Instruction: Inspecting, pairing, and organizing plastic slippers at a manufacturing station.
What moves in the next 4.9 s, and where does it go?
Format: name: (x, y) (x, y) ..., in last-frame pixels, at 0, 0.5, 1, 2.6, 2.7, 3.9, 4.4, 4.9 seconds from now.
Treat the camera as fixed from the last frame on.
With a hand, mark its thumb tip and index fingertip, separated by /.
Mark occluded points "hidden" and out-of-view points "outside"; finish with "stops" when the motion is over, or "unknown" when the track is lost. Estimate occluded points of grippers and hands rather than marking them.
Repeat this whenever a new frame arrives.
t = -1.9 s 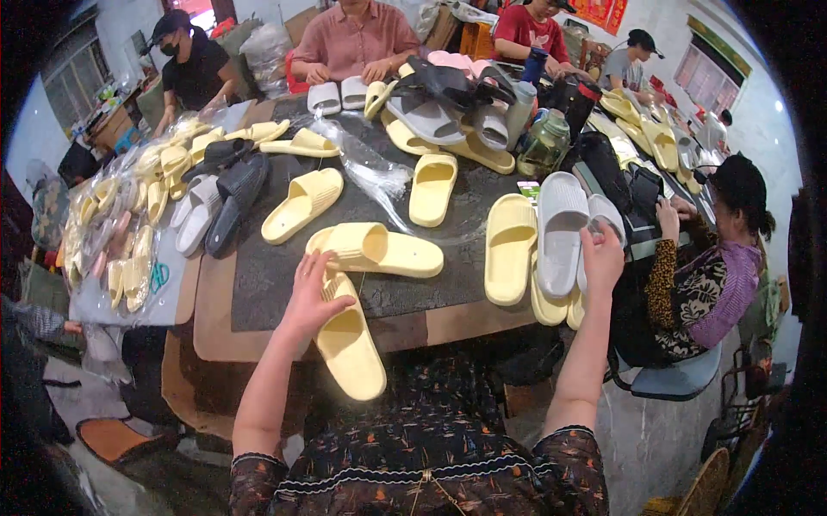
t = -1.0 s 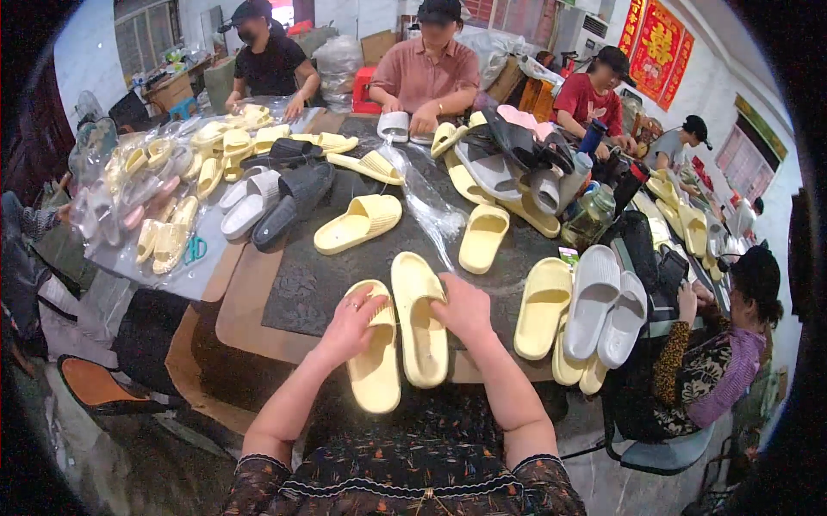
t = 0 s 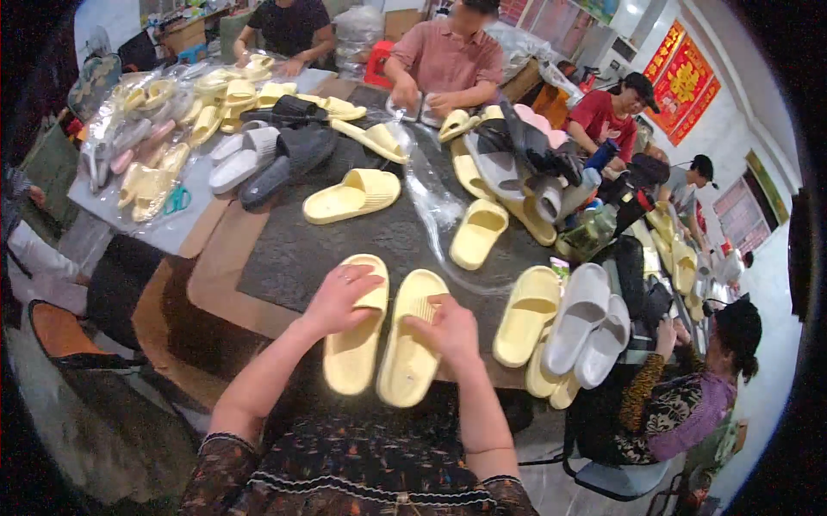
left hand: (371, 309)/(379, 278) (369, 300)/(378, 273) (374, 306)/(363, 253) (396, 249)/(396, 251) (397, 250)/(396, 252) (396, 253)/(396, 253) (402, 256)/(403, 255) (398, 249)/(400, 248)
right hand: (409, 319)/(433, 299) (432, 272)/(439, 262) (408, 253)/(409, 254) stops

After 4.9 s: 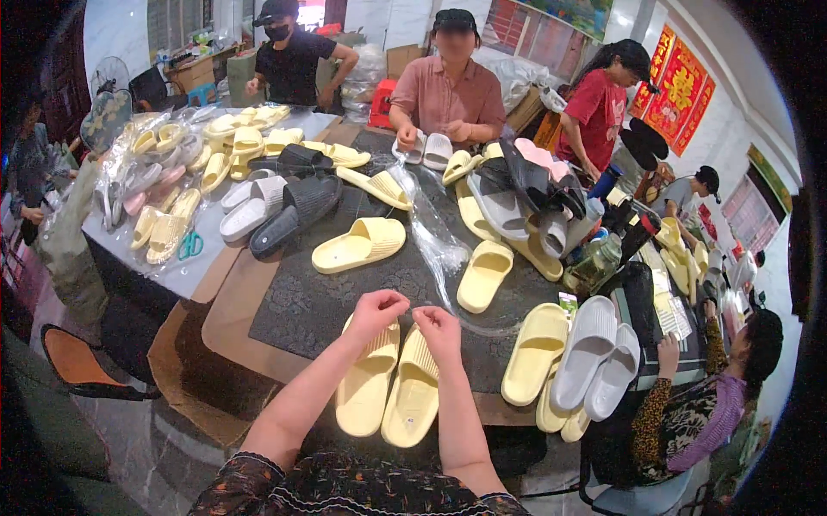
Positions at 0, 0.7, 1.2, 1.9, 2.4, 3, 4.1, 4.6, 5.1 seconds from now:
yellow slipper: (366, 381) (366, 381) (366, 381) (366, 381) (366, 381) (366, 381) (366, 381) (366, 381) (369, 359)
yellow slipper: (413, 390) (413, 390) (413, 390) (413, 390) (413, 390) (413, 390) (417, 381) (422, 365) (420, 364)
yellow slipper: (358, 245) (358, 245) (358, 245) (358, 245) (358, 245) (358, 245) (358, 245) (364, 247) (364, 182)
left hand: (406, 305)/(407, 304) (412, 315)/(414, 312) (402, 302)/(405, 299) (405, 303)/(407, 302) (405, 306)/(406, 306) (406, 307)/(406, 306) (389, 287)/(392, 291) (391, 241)/(375, 217) (350, 189)/(347, 165)
right hand: (416, 313)/(417, 311) (419, 315)/(419, 312) (422, 311)/(421, 310) (418, 314)/(418, 314) (421, 311)/(420, 312) (415, 313)/(417, 313) (396, 397)/(414, 394) (387, 361)/(412, 370) (394, 360)/(406, 362)

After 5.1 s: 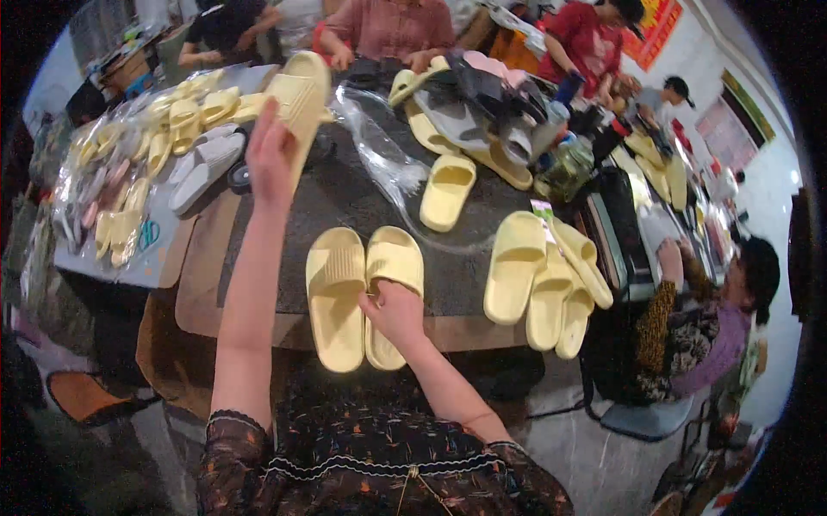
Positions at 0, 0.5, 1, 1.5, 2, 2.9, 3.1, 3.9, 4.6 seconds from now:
yellow slipper: (337, 299) (443, 300) (563, 261) (554, 259) stops
yellow slipper: (393, 294) (504, 287) (601, 281) (595, 288) stops
yellow slipper: (295, 116) (337, 210) (371, 278) (381, 290) (386, 297) (387, 306) stops
yellow slipper: (318, 124) (318, 124) (309, 276) (342, 299) (338, 309) (332, 311) stops
left hand: (280, 126)/(275, 104) (360, 244)/(333, 184) (357, 273)/(353, 244) (354, 285)/(341, 254) (353, 255)/(344, 248) (344, 227)/(338, 212) (349, 224)/(343, 208) (357, 229)/(357, 226) (357, 227)/(355, 226)
right hand: (365, 295)/(377, 294) (484, 306)/(494, 309) (588, 265)/(596, 272) (395, 281)/(401, 258) (407, 289)/(397, 271) (358, 235)/(362, 232) (368, 227)/(368, 226) (367, 232)/(368, 230) (376, 227)/(375, 227)

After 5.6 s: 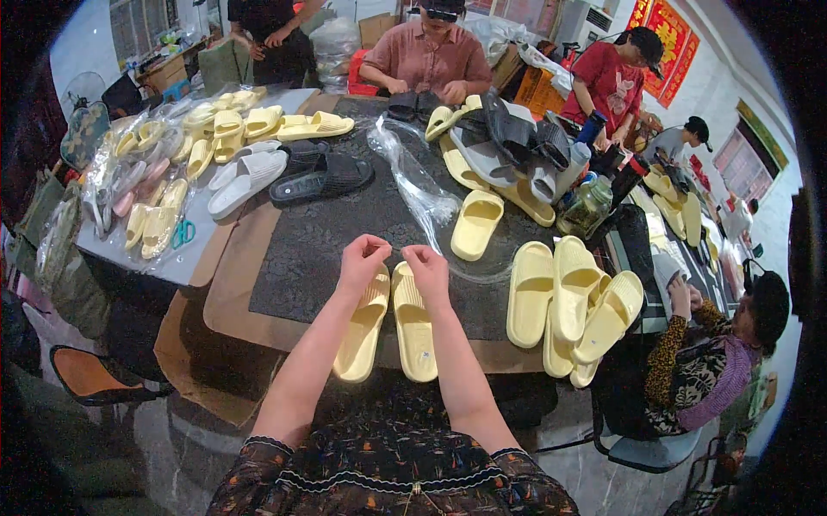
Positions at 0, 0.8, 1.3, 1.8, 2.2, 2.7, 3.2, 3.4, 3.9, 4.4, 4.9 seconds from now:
black slipper: (322, 181) (322, 181) (322, 181) (322, 181) (322, 181) (322, 181) (323, 181) (337, 174) (375, 234) (410, 328) (410, 328)
black slipper: (302, 155) (302, 155) (302, 155) (302, 155) (302, 155) (302, 155) (302, 155) (302, 155) (302, 155) (328, 206) (336, 269)
left hand: (389, 249)/(387, 247) (391, 252)/(389, 249) (398, 257)/(395, 254) (390, 247)/(387, 246) (395, 255)/(392, 254) (390, 236)/(386, 232) (352, 199)/(340, 194) (349, 181)/(347, 178) (374, 265)/(374, 247) (330, 224)/(326, 196) (364, 262)/(349, 253)
right hand: (406, 250)/(404, 250) (408, 250)/(406, 251) (402, 255)/(400, 255) (412, 249)/(409, 251) (403, 256)/(401, 253) (418, 248)/(415, 249) (408, 252)/(407, 253) (413, 251)/(410, 251) (422, 245)/(420, 240) (399, 282)/(403, 277) (378, 322)/(407, 310)

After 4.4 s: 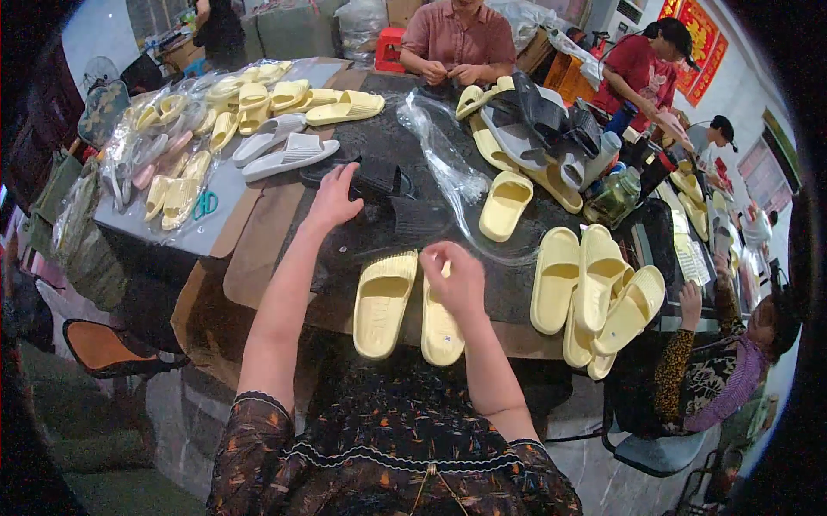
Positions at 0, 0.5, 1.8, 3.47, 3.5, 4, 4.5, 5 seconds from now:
yellow slipper: (442, 310) (444, 297) (554, 251) (553, 244) stops
yellow slipper: (384, 302) (387, 310) (514, 248) stops
black slipper: (357, 178) (362, 242) (376, 279) (386, 307) stops
left hand: (357, 196)/(354, 168) (391, 236)/(376, 226) (404, 292)/(381, 279) (414, 222)/(413, 220) stops
right hand: (427, 257)/(431, 253) (402, 298)/(432, 286) (511, 241)/(534, 228) (424, 226)/(424, 223) (425, 226)/(424, 224) (442, 217)/(442, 216) (431, 223)/(429, 220) (441, 218)/(439, 216)

